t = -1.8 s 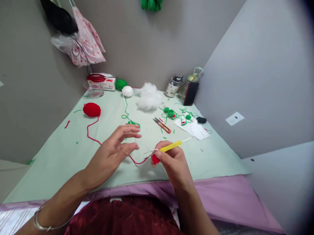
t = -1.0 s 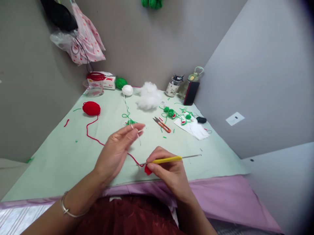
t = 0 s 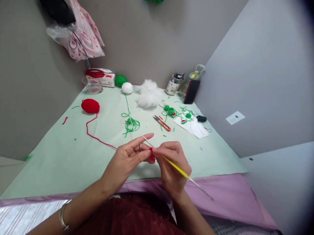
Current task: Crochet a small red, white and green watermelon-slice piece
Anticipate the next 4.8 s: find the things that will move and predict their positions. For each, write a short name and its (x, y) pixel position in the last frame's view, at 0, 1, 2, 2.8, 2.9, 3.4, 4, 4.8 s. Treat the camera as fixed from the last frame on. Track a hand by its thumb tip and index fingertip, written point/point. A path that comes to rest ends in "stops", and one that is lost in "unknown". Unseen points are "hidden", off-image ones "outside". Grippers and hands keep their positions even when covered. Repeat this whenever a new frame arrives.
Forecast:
yellow-handled crochet hook: (178, 168) (188, 153) (162, 182) (160, 179) (172, 170) (176, 152) (184, 148) (176, 165)
small red crochet piece: (152, 155) (147, 151) (146, 153) (149, 153) (149, 153) (149, 151) (147, 154) (150, 152)
right hand: (156, 151)/(152, 149) (171, 148)/(165, 147) (153, 158)/(148, 149) (153, 156)/(149, 148) (157, 153)/(153, 147) (159, 148)/(154, 147) (169, 147)/(161, 150) (155, 153)/(150, 150)

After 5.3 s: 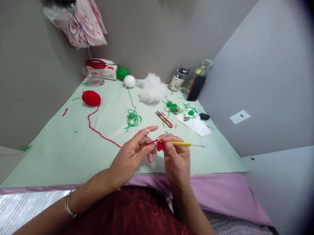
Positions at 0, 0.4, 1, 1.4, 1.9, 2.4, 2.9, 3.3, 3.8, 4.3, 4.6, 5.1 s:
yellow-handled crochet hook: (180, 144) (177, 144) (181, 144) (180, 141) (179, 142) (179, 143) (185, 154) (175, 171) (167, 178) (175, 178) (193, 161) (185, 153)
small red crochet piece: (160, 146) (161, 152) (162, 147) (163, 143) (161, 147) (159, 150) (159, 146) (155, 146) (154, 146) (152, 151) (149, 147) (149, 145)
left hand: (157, 143)/(158, 128) (147, 142)/(152, 148) (146, 142)/(149, 145) (145, 140)/(150, 143) (142, 136)/(148, 135) (156, 136)/(164, 139) (148, 138)/(153, 127) (155, 141)/(154, 130) (155, 146)/(154, 125) (157, 146)/(158, 131) (152, 145)/(154, 137) (154, 145)/(155, 130)
right hand: (165, 142)/(162, 142) (165, 146)/(160, 150) (167, 142)/(164, 143) (170, 139)/(167, 139) (167, 141)/(163, 142) (164, 144)/(161, 146) (165, 146)/(160, 143) (157, 150)/(155, 144) (152, 157)/(154, 149) (157, 156)/(153, 151) (170, 152)/(166, 148) (162, 148)/(157, 146)

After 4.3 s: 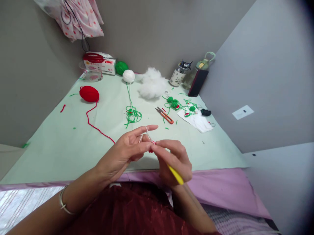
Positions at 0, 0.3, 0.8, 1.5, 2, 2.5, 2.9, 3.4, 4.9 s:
yellow-handled crochet hook: (176, 175) (194, 158) (186, 150) (184, 145) (180, 143) (179, 138) (189, 142) (160, 179) (179, 142)
small red crochet piece: (152, 147) (149, 143) (148, 141) (147, 142) (149, 143) (149, 144) (148, 145) (150, 143) (150, 143)
left hand: (157, 142)/(158, 127) (152, 141)/(154, 133) (154, 141)/(155, 126) (152, 140)/(155, 128) (155, 143)/(156, 131) (149, 141)/(153, 133) (148, 141)/(153, 133) (155, 144)/(154, 126) (153, 141)/(153, 125)
right hand: (157, 152)/(152, 147) (171, 149)/(166, 144) (162, 144)/(157, 142) (165, 141)/(162, 139) (163, 139)/(159, 141) (165, 137)/(161, 138) (172, 142)/(165, 141) (153, 153)/(145, 147) (161, 139)/(157, 137)

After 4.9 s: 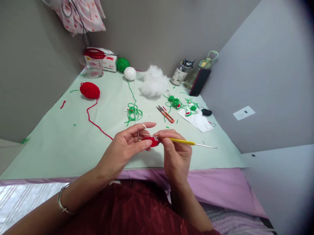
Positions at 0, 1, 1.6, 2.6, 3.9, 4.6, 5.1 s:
yellow-handled crochet hook: (182, 142) (187, 175) (202, 149) (198, 146) (186, 146) (181, 150) (187, 149)
small red crochet piece: (153, 142) (149, 140) (161, 143) (155, 149) (150, 151) (151, 156) (161, 158)
left hand: (155, 140)/(155, 124) (157, 140)/(154, 123) (156, 140)/(160, 126) (151, 137)/(165, 135) (147, 135)/(150, 130) (154, 138)/(156, 135) (154, 147)/(163, 138)
right hand: (164, 137)/(160, 136) (162, 152)/(155, 148) (181, 143)/(172, 144) (174, 146)/(165, 147) (164, 147)/(155, 149) (159, 154)/(151, 155) (166, 152)/(159, 154)

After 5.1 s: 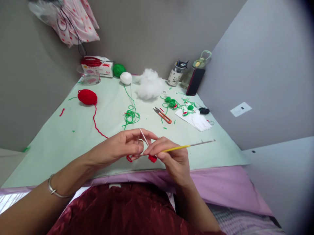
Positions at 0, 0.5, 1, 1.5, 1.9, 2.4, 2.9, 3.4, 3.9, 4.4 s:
yellow-handled crochet hook: (177, 148) (176, 150) (165, 167) (156, 175) (182, 153) (174, 142) (178, 142) (173, 137) (174, 139) (175, 143)
small red crochet piece: (153, 158) (151, 156) (144, 143) (145, 142) (141, 144) (144, 144) (137, 143) (154, 145) (152, 151) (155, 157)
left hand: (147, 148)/(156, 139) (148, 146)/(156, 139) (147, 143)/(148, 134) (146, 141)/(144, 124) (144, 143)/(146, 130) (148, 143)/(148, 136) (141, 138)/(144, 131) (147, 159)/(149, 150) (121, 129)/(121, 130) (148, 132)/(144, 143)
right hand: (157, 152)/(150, 154) (153, 152)/(147, 155) (149, 147)/(145, 139) (149, 152)/(142, 144) (161, 146)/(151, 144) (157, 140)/(149, 141) (164, 139)/(157, 139) (163, 136)/(159, 139) (163, 140)/(157, 144) (165, 145)/(160, 149)

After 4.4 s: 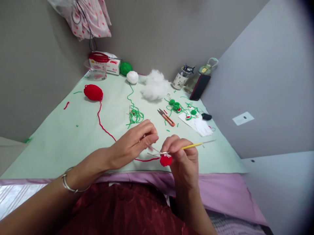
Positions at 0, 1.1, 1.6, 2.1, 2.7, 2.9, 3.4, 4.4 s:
yellow-handled crochet hook: (187, 147) (176, 147) (179, 143) (184, 146) (183, 151) (190, 145) (191, 151) (185, 165)
small red crochet piece: (166, 160) (152, 147) (156, 148) (160, 149) (155, 147) (151, 147) (150, 146) (148, 145)
left hand: (159, 134)/(153, 144) (161, 149)/(154, 136) (94, 99)/(113, 103) (115, 163)/(125, 154) (156, 141)/(154, 124) (155, 141)/(153, 126) (154, 140)/(154, 129) (153, 139)/(153, 129)
right hand: (177, 148)/(172, 152) (156, 144)/(153, 144) (158, 143)/(160, 143) (162, 144)/(166, 144) (163, 143)/(158, 141) (172, 141)/(166, 140) (170, 143)/(163, 142) (166, 149)/(157, 146)

